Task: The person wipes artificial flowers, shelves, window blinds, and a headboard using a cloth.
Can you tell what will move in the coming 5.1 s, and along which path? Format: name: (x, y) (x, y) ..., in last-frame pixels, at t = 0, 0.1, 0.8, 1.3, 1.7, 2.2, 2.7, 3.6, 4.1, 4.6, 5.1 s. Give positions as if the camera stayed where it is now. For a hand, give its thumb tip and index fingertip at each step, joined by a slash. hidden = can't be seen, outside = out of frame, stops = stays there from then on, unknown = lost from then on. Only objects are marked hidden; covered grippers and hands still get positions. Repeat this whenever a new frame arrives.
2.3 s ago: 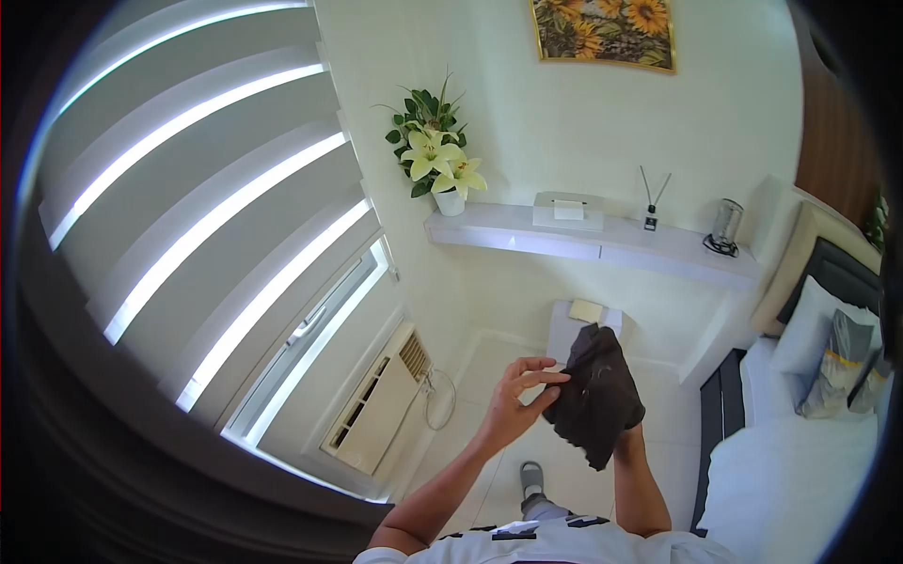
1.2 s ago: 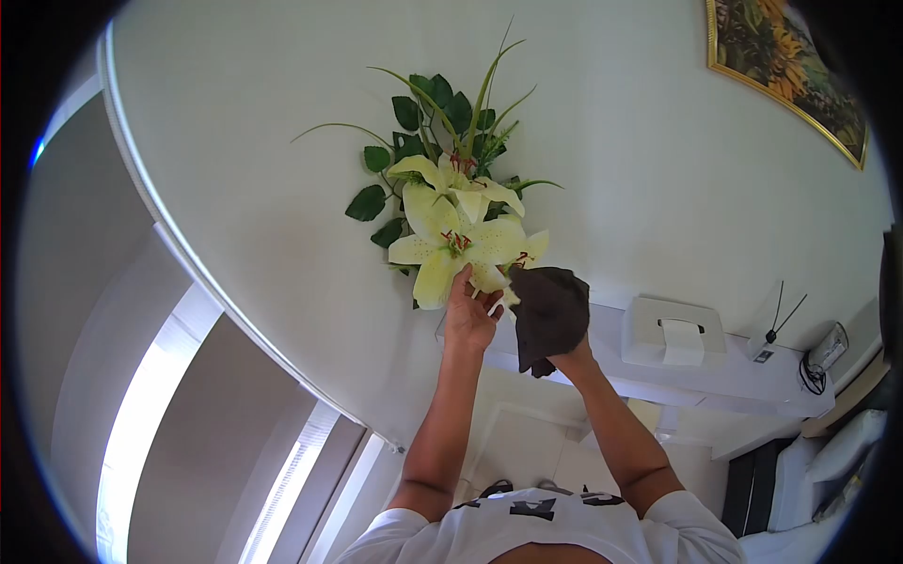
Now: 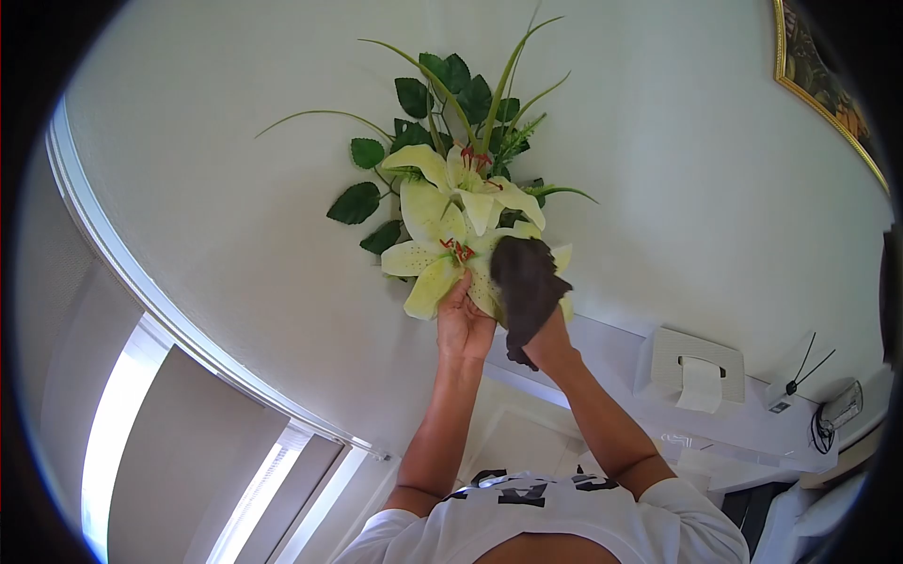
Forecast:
dark brown cloth: (528, 290) (550, 302) (462, 343) (463, 318) (462, 341) (440, 318) (429, 254) (531, 285) (515, 308) (582, 306) (520, 334)
left hand: (460, 271)/(466, 253) (458, 273)/(466, 256) (406, 274)/(417, 261) (420, 271)/(439, 272) (399, 267)/(425, 257) (344, 240)/(415, 220) (349, 237)/(402, 223) (414, 274)/(452, 227) (450, 262)/(443, 246) (435, 260)/(423, 247) (428, 288)/(425, 274)
right hand: (508, 299)/(504, 270) (531, 303)/(533, 274) (444, 351)/(431, 309) (436, 324)/(437, 295) (434, 331)/(432, 305) (411, 328)/(407, 299) (401, 285)/(402, 255) (508, 290)/(516, 260) (495, 310)/(496, 274) (582, 285)/(571, 267) (493, 316)/(491, 280)

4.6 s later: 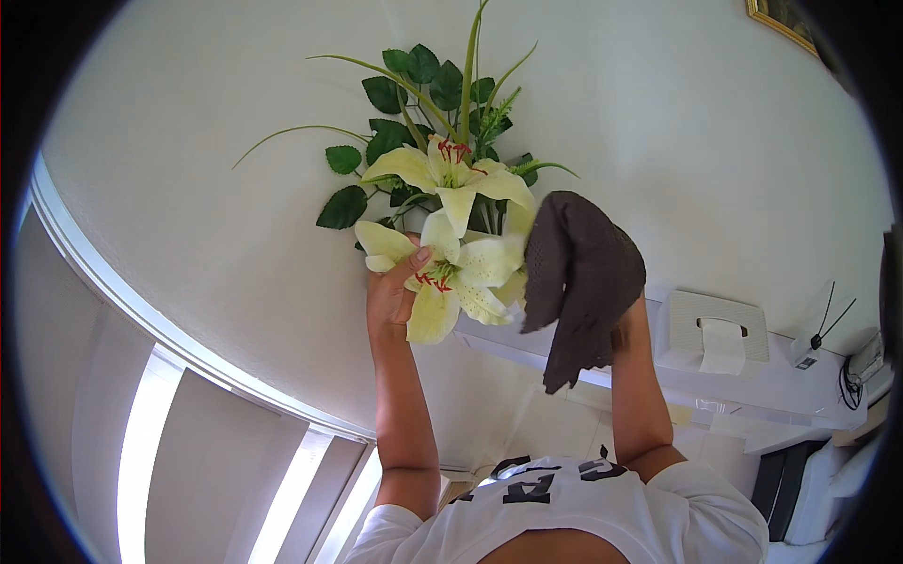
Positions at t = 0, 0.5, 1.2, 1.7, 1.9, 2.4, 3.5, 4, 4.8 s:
dark brown cloth: (581, 279) (522, 315) (570, 350) (470, 343) (469, 343) (551, 365) (560, 345) (581, 286) (604, 229)
left hand: (426, 252)/(414, 241) (423, 281)/(420, 267) (433, 309)/(427, 291) (438, 324)/(438, 321) (438, 318)/(439, 318) (435, 320)/(435, 306) (486, 296)/(469, 272) (506, 305)/(512, 279) (510, 289)/(508, 274)
right hand: (578, 258)/(566, 240) (492, 300)/(486, 264) (572, 340)/(564, 313) (459, 312)/(458, 302) (457, 315)/(459, 306) (552, 353)/(546, 335) (559, 341)/(562, 326) (556, 295)/(573, 268) (587, 239)/(591, 226)

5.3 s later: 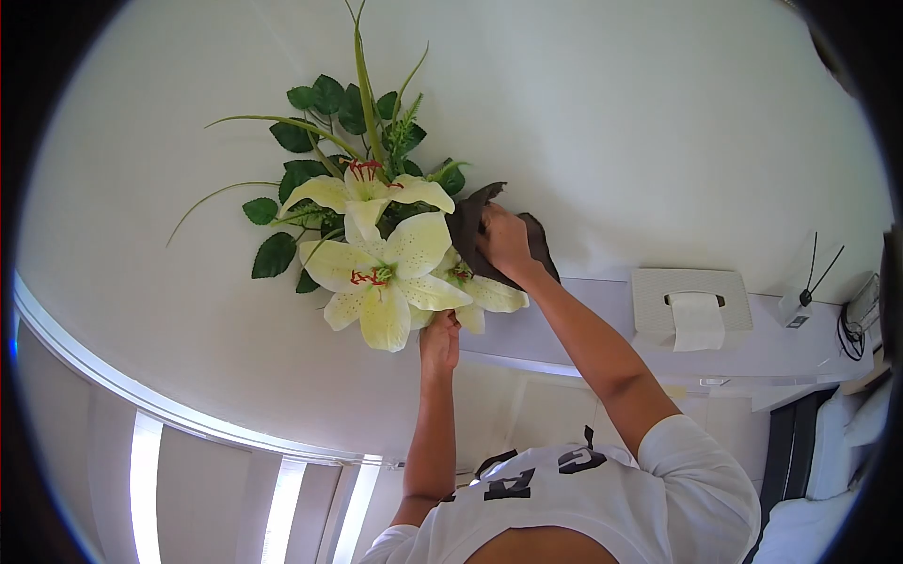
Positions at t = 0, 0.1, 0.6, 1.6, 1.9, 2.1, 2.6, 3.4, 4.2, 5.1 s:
dark brown cloth: (483, 233) (486, 234) (535, 263) (661, 327) (631, 352) (581, 382) (448, 327) (489, 359) (453, 370) (380, 345)
artificial lilies in white pot: (372, 223) (372, 223) (376, 221) (405, 217) (417, 220) (414, 217) (397, 224) stops
left hand: (447, 302)/(446, 289) (447, 301)/(445, 289) (456, 315)/(433, 292) (495, 296)/(454, 291) (498, 289)/(447, 301) (488, 312)/(446, 308) (371, 342)/(404, 312) (390, 345)/(422, 316) (372, 352)/(398, 325) (331, 366)/(356, 333)
right hand: (473, 235)/(482, 228) (479, 230)/(488, 224) (528, 238)/(523, 230) (658, 315)/(674, 284) (623, 350)/(645, 314) (581, 372)/(592, 338) (450, 358)/(455, 352) (486, 363)/(482, 359) (459, 386)/(455, 381) (401, 368)/(398, 363)

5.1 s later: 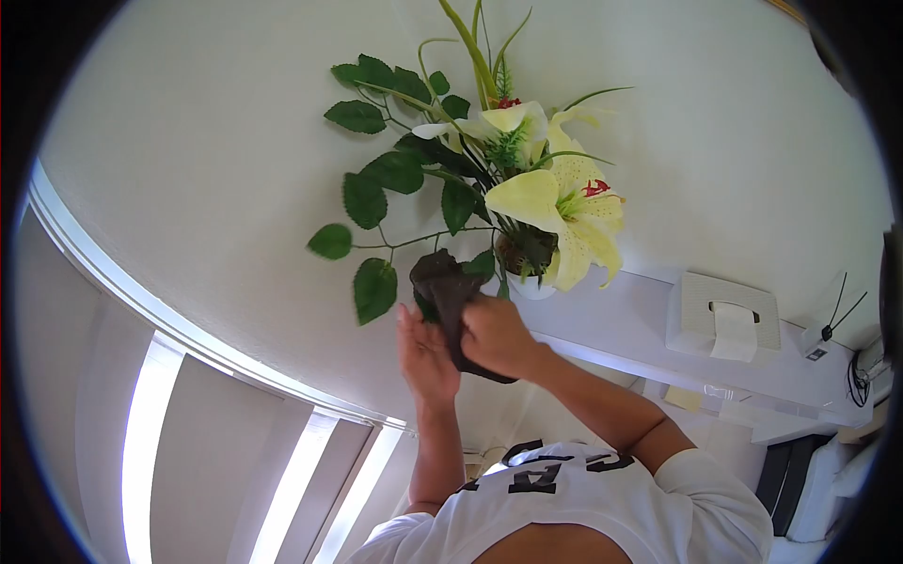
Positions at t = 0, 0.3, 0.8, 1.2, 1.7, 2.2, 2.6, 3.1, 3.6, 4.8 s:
dark brown cloth: (449, 299) (445, 346) (399, 302) (423, 322) (383, 260) (422, 218) (420, 244) (456, 222) (419, 219) (486, 292)
left hand: (394, 314)/(425, 282) (381, 307)/(425, 269) (302, 331)/(361, 254) (272, 311)/(329, 238) (278, 276)/(345, 217) (292, 208)/(372, 170) (303, 197)/(370, 162) (360, 166)/(407, 146) (355, 190)/(399, 175) (393, 203)/(438, 194)
right hand: (468, 326)/(465, 321) (464, 371)/(465, 369) (422, 334)/(423, 331) (436, 338)/(436, 335) (398, 277)/(398, 276) (421, 229)/(426, 227) (427, 265)/(423, 257) (453, 208)/(455, 208) (425, 250)/(428, 245) (487, 301)/(477, 294)

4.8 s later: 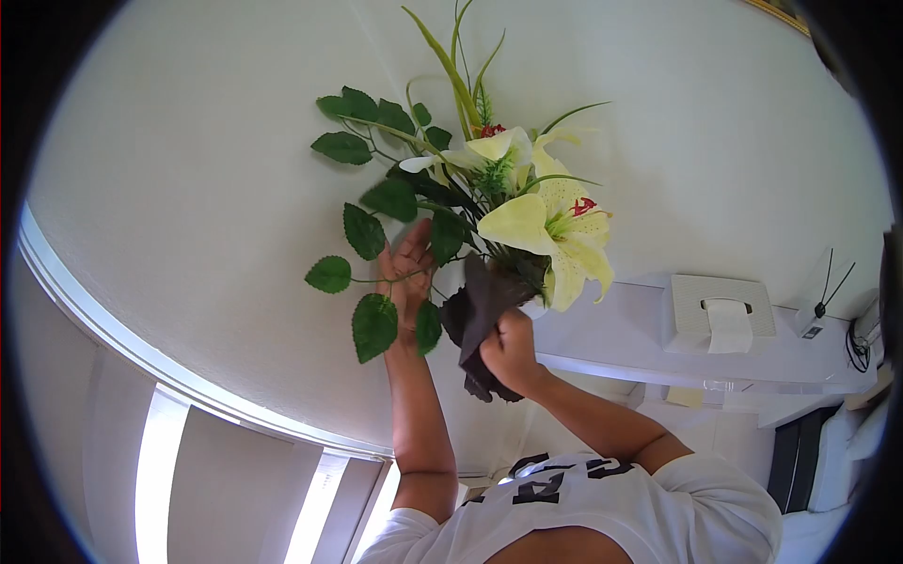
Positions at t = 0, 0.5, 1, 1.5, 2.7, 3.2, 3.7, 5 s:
dark brown cloth: (483, 319) (479, 295) (481, 303) (456, 269) (408, 236) (401, 231) (368, 203) (417, 237)
left hand: (383, 238)/(426, 226) (410, 233)/(462, 236) (402, 244)/(428, 238) (247, 307)/(266, 254) (307, 120)/(356, 135) (261, 171)/(338, 133) (279, 183)/(343, 166) (291, 136)/(350, 115)
right hand: (485, 328)/(474, 322) (479, 285)/(475, 278) (488, 312)/(487, 307) (472, 279)/(453, 267) (393, 183)/(382, 169) (379, 193)/(377, 181) (357, 186)/(344, 166) (412, 200)/(406, 187)

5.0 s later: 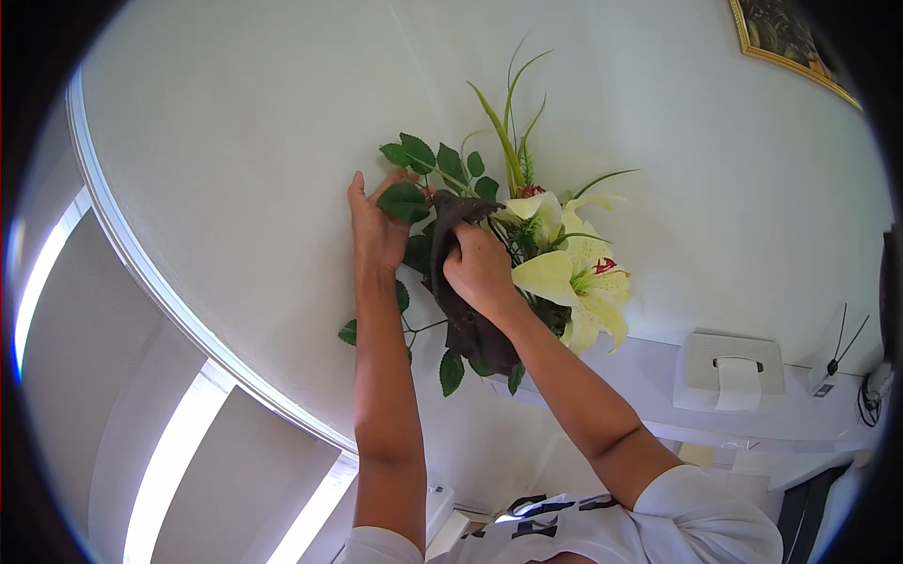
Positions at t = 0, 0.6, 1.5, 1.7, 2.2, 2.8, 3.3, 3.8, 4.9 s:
dark brown cloth: (459, 279) (452, 278) (460, 282) (456, 280) (464, 292) (463, 281) (470, 300) (533, 410) (558, 392)
left hand: (360, 175)/(411, 163) (391, 184)/(414, 186) (384, 181)/(422, 181) (386, 183)/(427, 176) (384, 182)/(416, 183) (385, 181)/(445, 193) (356, 194)/(404, 181) (369, 268)/(384, 235) (540, 353)/(532, 338)
right hand: (458, 247)/(454, 235) (444, 243)/(441, 224) (449, 235)/(450, 222) (446, 234)/(447, 220) (461, 245)/(458, 227) (454, 231)/(453, 220) (478, 318)/(469, 299) (548, 405)/(535, 401) (563, 381)/(562, 367)

